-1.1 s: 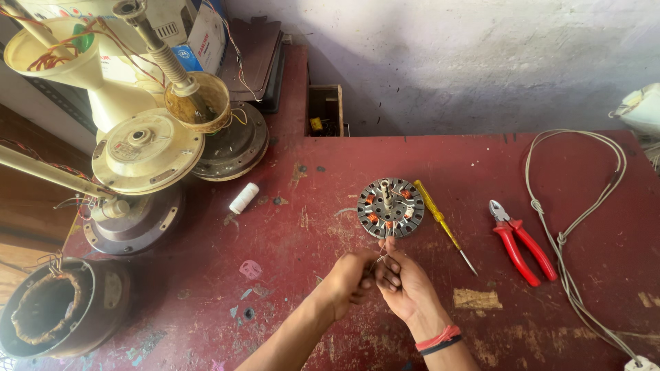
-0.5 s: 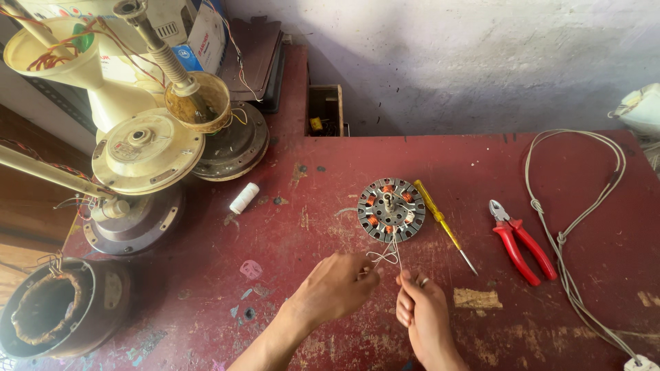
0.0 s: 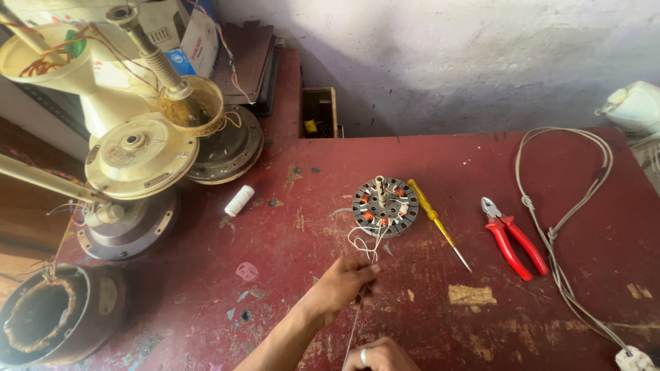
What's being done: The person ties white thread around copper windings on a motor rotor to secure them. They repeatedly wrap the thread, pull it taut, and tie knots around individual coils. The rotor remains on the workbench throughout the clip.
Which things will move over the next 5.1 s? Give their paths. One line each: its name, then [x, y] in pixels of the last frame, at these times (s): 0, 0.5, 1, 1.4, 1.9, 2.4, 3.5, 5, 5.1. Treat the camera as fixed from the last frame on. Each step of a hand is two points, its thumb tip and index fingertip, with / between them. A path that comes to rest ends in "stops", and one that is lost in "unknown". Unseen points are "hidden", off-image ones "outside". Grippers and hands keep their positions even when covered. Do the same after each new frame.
white thread: [369, 254] [386, 281] [379, 269] [384, 295] [360, 289] [307, 292] [367, 295] [362, 312] [361, 313]
left hand: [379, 265]/[383, 277] [367, 349]/[374, 352] outside/[375, 362] [367, 265]/[368, 272] [376, 265]/[386, 266] [384, 299]/[395, 298] [385, 235]/[386, 223] stops
right hand: outside [397, 262]/[382, 266] [388, 276]/[371, 283] [384, 326]/[379, 335] [371, 326]/[369, 338] [391, 246]/[384, 247] [400, 283]/[386, 295] [377, 288]/[374, 304] [378, 288]/[375, 305]

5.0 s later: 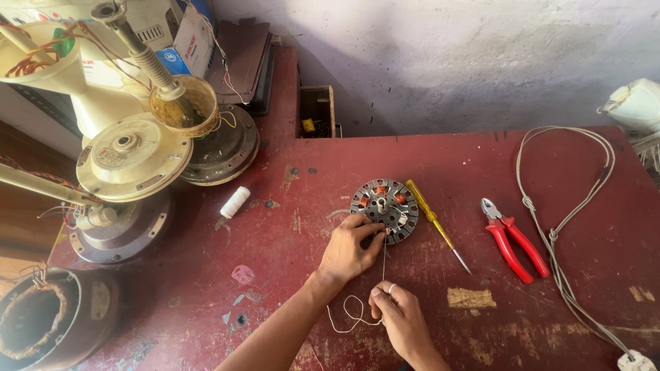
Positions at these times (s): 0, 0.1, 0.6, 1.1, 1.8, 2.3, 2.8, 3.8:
white thread: [360, 315] [359, 316] [359, 315] [355, 299] [316, 309] [313, 304] [312, 305] [316, 311]
left hand: [382, 236]/[381, 226] [382, 235]/[381, 226] [381, 234]/[379, 225] [378, 251]/[366, 247] [366, 254]/[374, 245] [366, 254]/[374, 249] [365, 255]/[375, 249] [364, 258]/[372, 254]
right hand: [375, 290]/[372, 307] [376, 290]/[373, 308] [370, 290]/[368, 309] [351, 321]/[350, 312] [392, 236]/[397, 226] [384, 239]/[388, 234] [388, 235]/[391, 228] [382, 238]/[385, 233]

